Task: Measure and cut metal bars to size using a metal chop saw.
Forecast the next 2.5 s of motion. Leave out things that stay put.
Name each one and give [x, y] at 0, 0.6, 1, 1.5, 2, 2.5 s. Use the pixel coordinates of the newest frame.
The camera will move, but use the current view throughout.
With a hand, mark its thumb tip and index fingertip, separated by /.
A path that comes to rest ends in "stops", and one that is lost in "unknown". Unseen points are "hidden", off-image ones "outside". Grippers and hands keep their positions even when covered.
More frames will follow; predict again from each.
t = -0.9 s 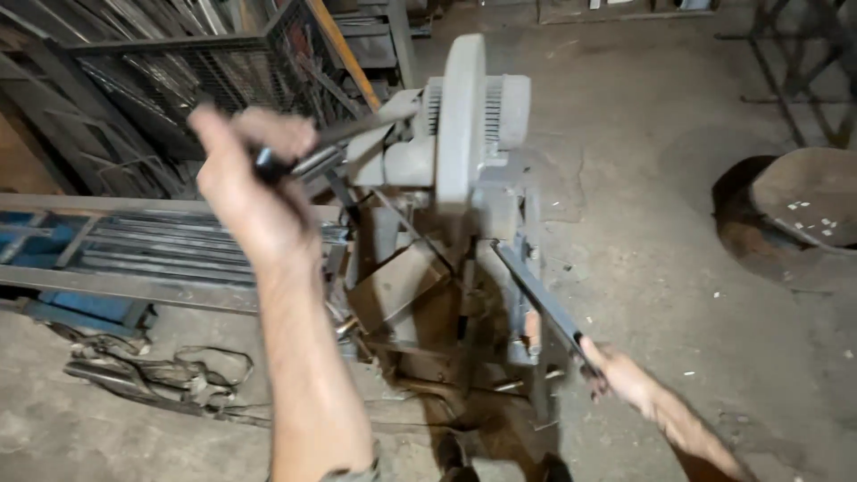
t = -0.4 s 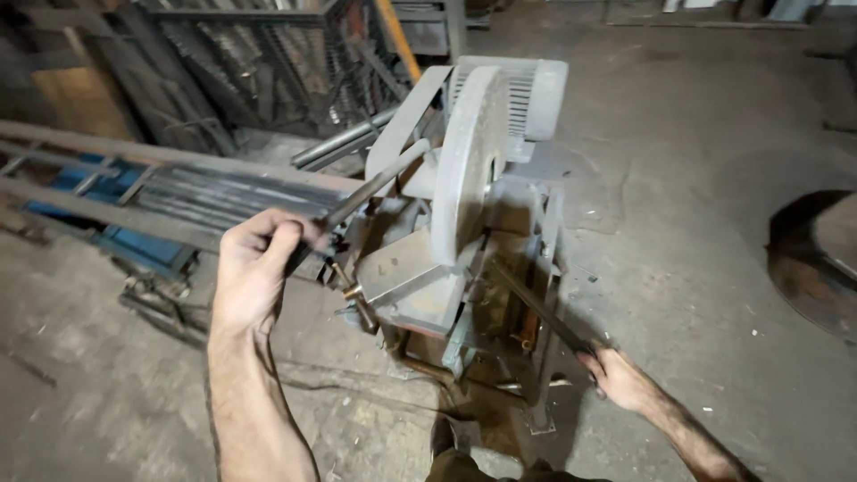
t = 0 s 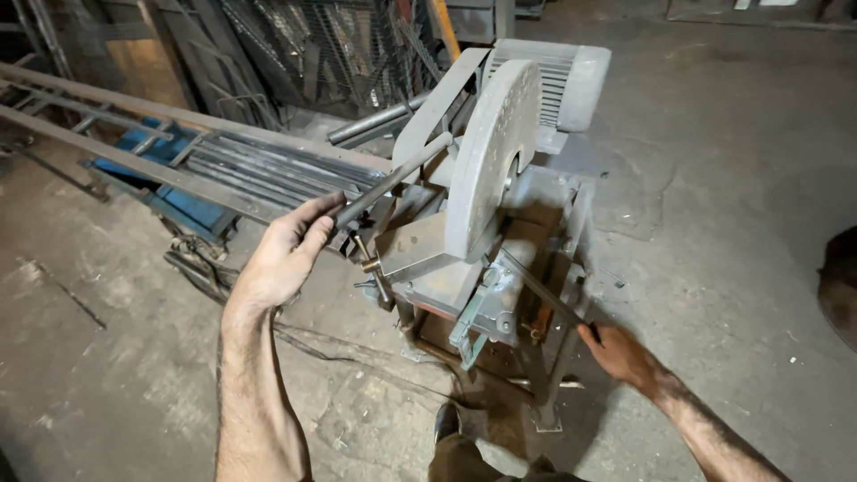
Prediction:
short metal bar: [549, 296] [542, 285] [543, 286] [535, 268] stops
left hand: [329, 219]/[337, 194] [330, 231]/[325, 262] [334, 228]/[319, 254] [328, 209]/[309, 235] [329, 211]/[313, 242] [327, 217]/[313, 253]
right hand: [580, 328]/[595, 346] [577, 316]/[593, 328] [585, 315]/[577, 292] [582, 297]/[563, 266] stops

